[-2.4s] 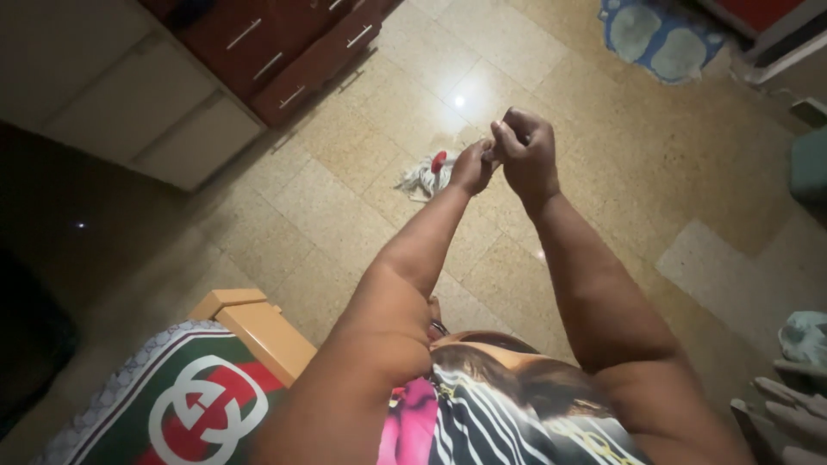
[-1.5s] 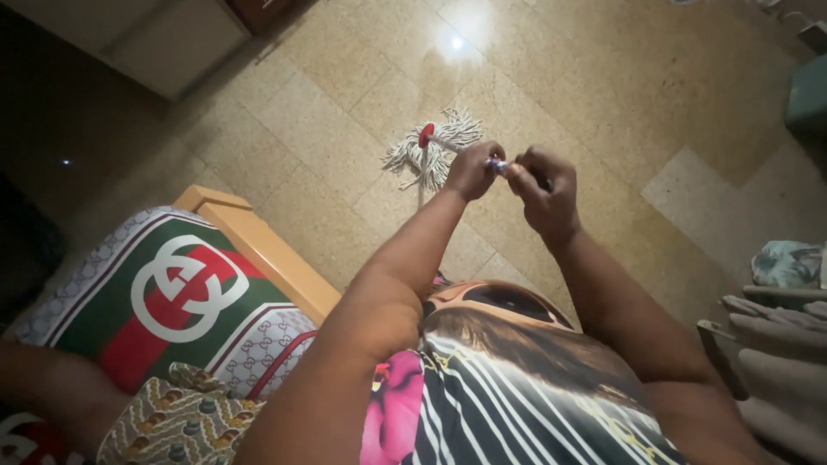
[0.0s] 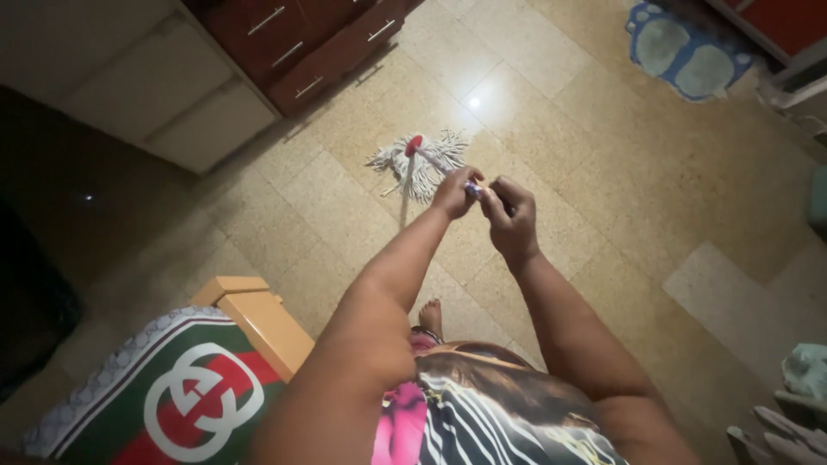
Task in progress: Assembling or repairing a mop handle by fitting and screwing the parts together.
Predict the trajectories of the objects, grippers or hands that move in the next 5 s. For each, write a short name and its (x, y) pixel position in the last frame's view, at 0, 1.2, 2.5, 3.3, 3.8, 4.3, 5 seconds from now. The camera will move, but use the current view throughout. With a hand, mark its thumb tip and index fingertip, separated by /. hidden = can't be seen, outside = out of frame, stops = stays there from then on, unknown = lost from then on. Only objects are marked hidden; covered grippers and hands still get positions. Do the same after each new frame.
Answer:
white string mop with red cap and purple handle: (421, 155) (538, 199) (507, 117) (620, 287) (651, 267) (604, 188) (528, 159)
left hand: (483, 186)/(479, 177) (540, 220)/(545, 230) (532, 178)/(533, 171) (658, 337)/(654, 330) (642, 319)/(646, 317) (602, 243)/(605, 237) (543, 233)/(542, 227)
right hand: (483, 189)/(488, 207) (555, 277)/(564, 280) (544, 177)/(541, 178) (733, 390)/(732, 410) (699, 387)/(702, 393) (638, 269)/(640, 278) (542, 252)/(538, 264)

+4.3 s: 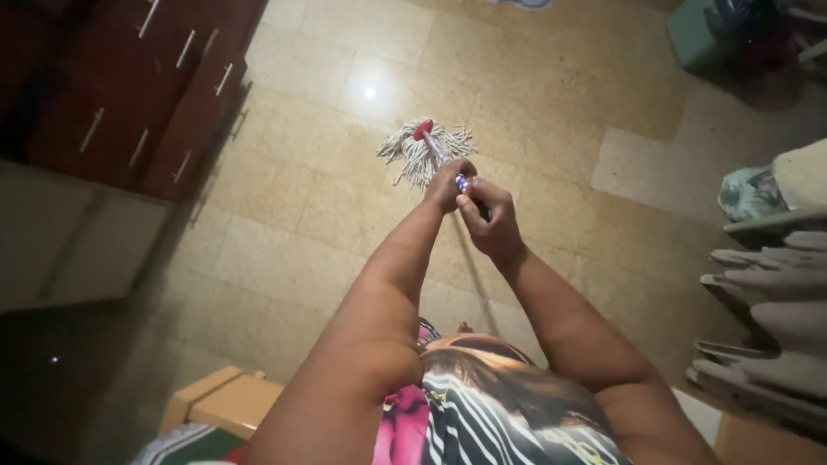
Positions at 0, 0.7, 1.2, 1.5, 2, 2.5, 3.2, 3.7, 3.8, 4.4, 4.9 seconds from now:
white string mop with red cap and purple handle: (428, 139) (354, 148) (425, 227) (494, 258) (539, 266) (490, 206) (444, 219) (467, 248) (477, 271) (570, 331) (600, 296)
left hand: (471, 181)/(471, 175) (418, 198)/(416, 194) (484, 263)/(484, 254) (533, 291)/(532, 278) (566, 292)/(570, 282) (504, 228)/(512, 238) (468, 255)/(475, 253) (494, 291)/(497, 280) (506, 308)/(511, 302) (580, 353)/(581, 341) (629, 309)/(628, 296)
right hand: (462, 197)/(468, 203) (380, 223)/(384, 233) (459, 294)/(463, 304) (519, 341)/(530, 350) (577, 352)/(584, 356) (482, 289)/(489, 300) (413, 294)/(422, 305) (451, 346)/(462, 359) (473, 364)/(484, 379) (578, 409)/(578, 408) (622, 350)/(622, 355)

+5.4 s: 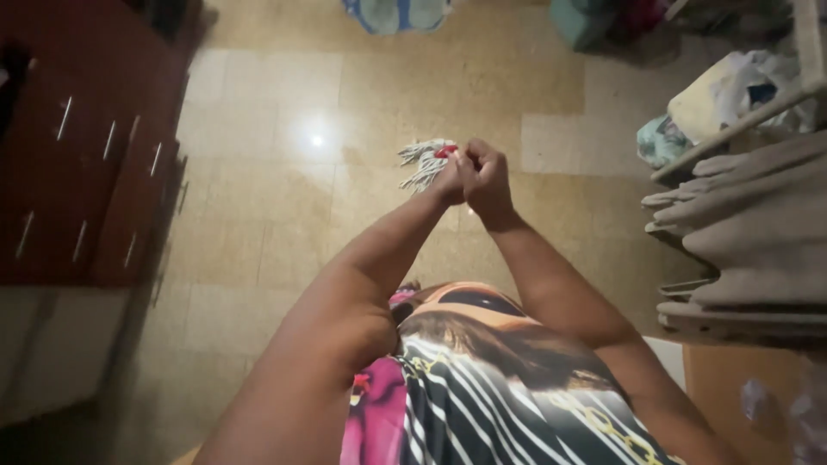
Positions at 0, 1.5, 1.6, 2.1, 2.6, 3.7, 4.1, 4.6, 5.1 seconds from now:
white string mop with red cap and purple handle: (441, 156) (511, 195) (514, 197) (506, 171) (489, 130) (473, 177) (475, 224) (458, 153) (435, 111)
left hand: (490, 171)/(487, 162) (566, 231)/(563, 228) (568, 236)/(566, 229) (560, 204)/(555, 199) (540, 184)/(536, 179) (569, 185)/(558, 179) (557, 234)/(555, 225) (533, 223)/(531, 211) (499, 122)/(499, 121)
right hand: (460, 156)/(468, 168) (548, 225)/(548, 226) (550, 228)/(548, 227) (554, 193)/(555, 201) (527, 168)/(528, 174) (564, 155)/(566, 176) (560, 231)/(560, 246) (524, 218)/(527, 225) (486, 103)/(491, 115)

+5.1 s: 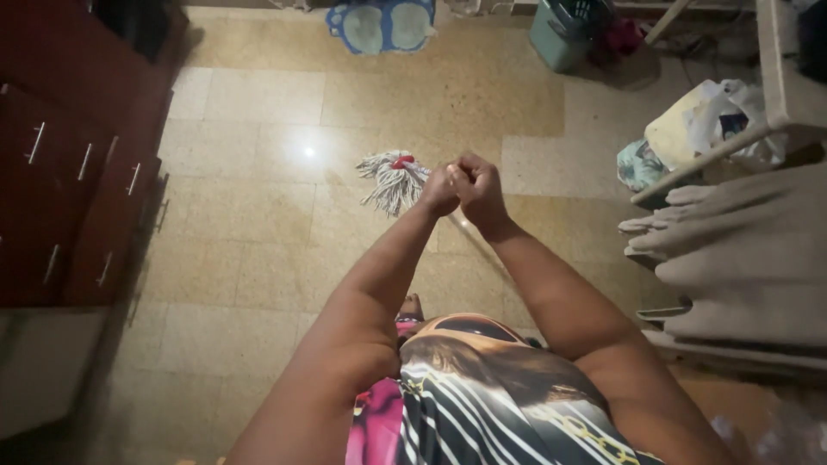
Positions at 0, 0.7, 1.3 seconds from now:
white string mop with red cap and purple handle: (403, 169) (394, 141) (403, 196)
left hand: (472, 178)/(472, 176) (461, 165)/(458, 161) (490, 222)/(489, 218)
right hand: (453, 169)/(459, 181) (443, 150)/(445, 160) (475, 218)/(475, 230)

